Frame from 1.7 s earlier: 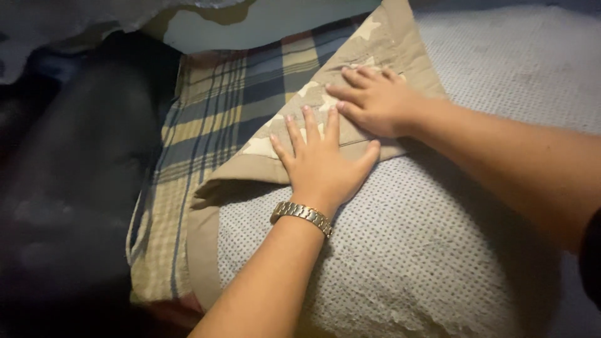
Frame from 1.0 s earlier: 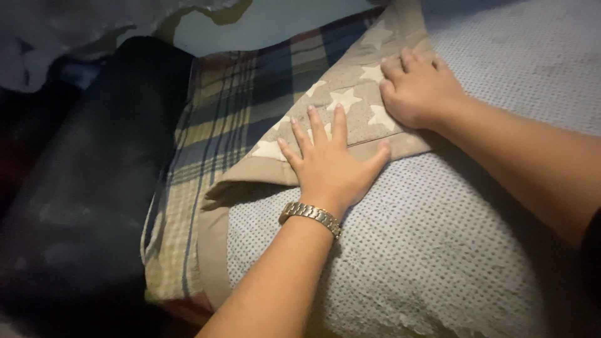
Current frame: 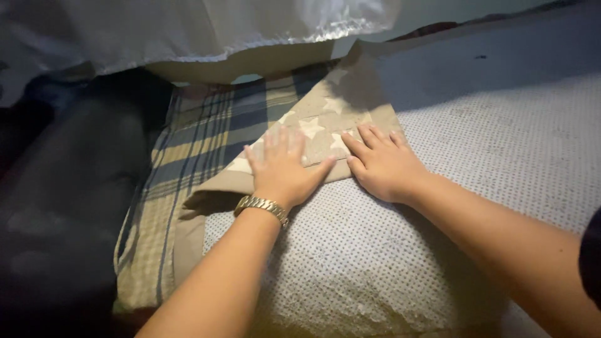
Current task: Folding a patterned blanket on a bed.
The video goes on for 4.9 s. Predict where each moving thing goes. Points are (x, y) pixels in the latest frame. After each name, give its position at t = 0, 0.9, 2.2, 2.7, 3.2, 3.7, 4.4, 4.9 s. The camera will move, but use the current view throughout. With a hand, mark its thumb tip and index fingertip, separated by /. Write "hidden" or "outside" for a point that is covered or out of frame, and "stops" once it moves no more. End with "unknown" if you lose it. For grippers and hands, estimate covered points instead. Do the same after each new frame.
left hand: (331, 163)/(300, 131) (363, 165)/(357, 136) (271, 156)/(233, 145) (239, 159)/(206, 158) (288, 149)/(251, 132) (362, 156)/(349, 132) (289, 151)/(256, 134) (374, 167)/(365, 142)
right hand: (351, 159)/(347, 132) (365, 149)/(371, 122) (371, 148)/(383, 121) (370, 147)/(385, 118) (370, 147)/(386, 118) (371, 146)/(385, 118) (373, 143)/(386, 119) (385, 141)/(386, 127)

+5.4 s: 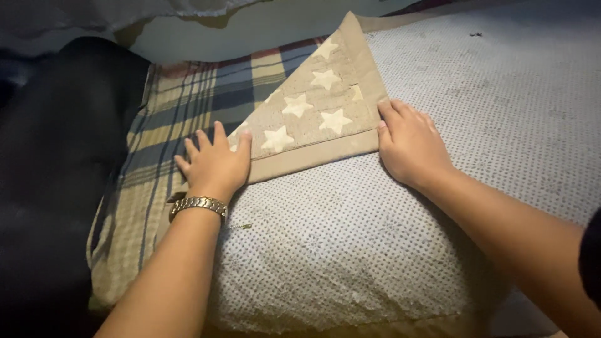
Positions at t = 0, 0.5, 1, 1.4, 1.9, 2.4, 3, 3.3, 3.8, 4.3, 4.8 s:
left hand: (247, 135)/(216, 122) (210, 148)/(179, 144) (346, 137)/(325, 109) (309, 153)/(283, 124) (271, 152)/(235, 131) stops
right hand: (381, 124)/(383, 103) (380, 125)/(385, 103) (380, 126)/(384, 102) (374, 128)/(385, 104) (351, 141)/(360, 114) (294, 172)/(291, 141) (352, 127)/(362, 99) (290, 171)/(300, 133) (304, 155)/(308, 123) (363, 134)/(368, 104) (275, 187)/(273, 150)

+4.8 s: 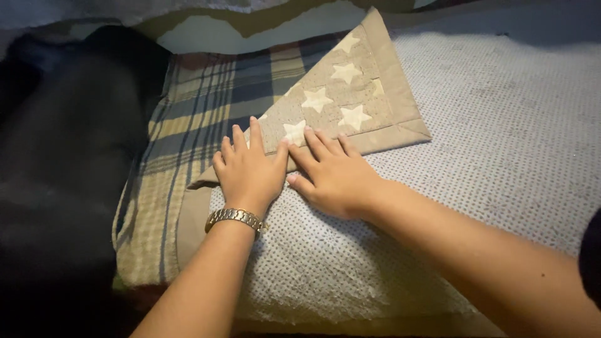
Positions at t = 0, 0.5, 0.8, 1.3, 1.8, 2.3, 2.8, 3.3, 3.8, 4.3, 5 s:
beige star-patterned blanket with dotted white backing: (413, 164) (411, 166) (410, 165) (407, 164) (401, 160) (398, 164) (402, 161) (421, 162) (423, 165) (426, 165) (430, 165)
left hand: (285, 144)/(249, 118) (283, 144)/(245, 120) (260, 148)/(220, 130) (246, 150)/(216, 129) (264, 152)/(239, 135) (253, 159)/(218, 150) (219, 151)/(208, 142) (240, 151)/(260, 128) (262, 138)/(266, 142) (269, 150)/(247, 153) (273, 146)/(242, 146)
right hand: (293, 179)/(291, 142) (334, 151)/(343, 116) (373, 137)/(385, 107) (370, 137)/(382, 107) (304, 172)/(305, 135) (283, 187)/(278, 153) (280, 190)/(263, 161) (275, 185)/(272, 161) (286, 173)/(260, 145) (262, 167)/(262, 152) (319, 152)/(320, 175)

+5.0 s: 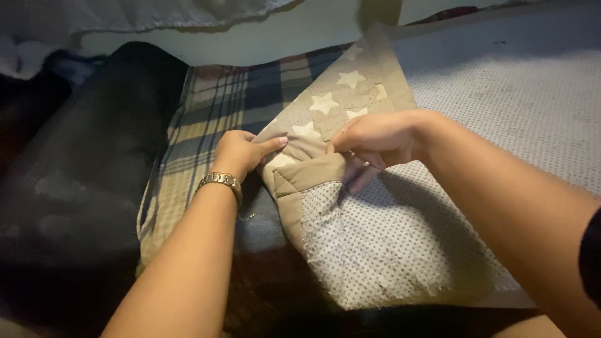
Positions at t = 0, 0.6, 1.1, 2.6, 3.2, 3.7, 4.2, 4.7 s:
beige star-patterned blanket with dotted white backing: (432, 164) (427, 164) (428, 163) (437, 162) (442, 153) stops
left hand: (286, 145)/(257, 145) (274, 137)/(258, 149) (273, 139)/(249, 149) (357, 166)/(361, 136) (332, 131)/(341, 137) (295, 121)/(289, 111) (286, 100)/(280, 103) (302, 108)/(289, 112)
right hand: (327, 149)/(328, 170) (332, 144)/(340, 158) (298, 175)/(305, 161) (346, 112)/(337, 111) (331, 197)/(336, 137) (371, 202)/(328, 161) (371, 221)/(383, 190) (365, 233)/(395, 199)

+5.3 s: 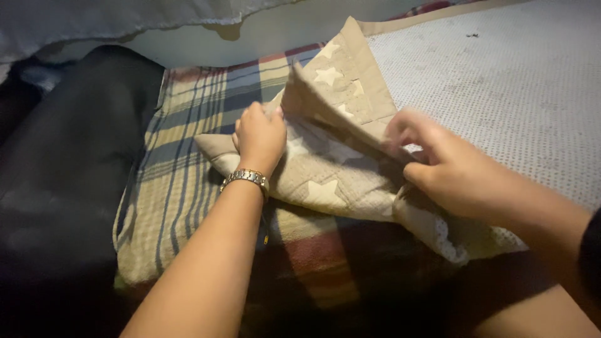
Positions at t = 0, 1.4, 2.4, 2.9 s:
beige star-patterned blanket with dotted white backing: (432, 136) (430, 136) (428, 113) (421, 115)
left hand: (279, 107)/(264, 107) (276, 110)/(263, 117) (360, 114)/(358, 93) (358, 140)/(365, 133)
right hand: (405, 177)/(392, 159) (395, 202)/(420, 176) (406, 136)/(403, 132) (422, 135)/(419, 107)

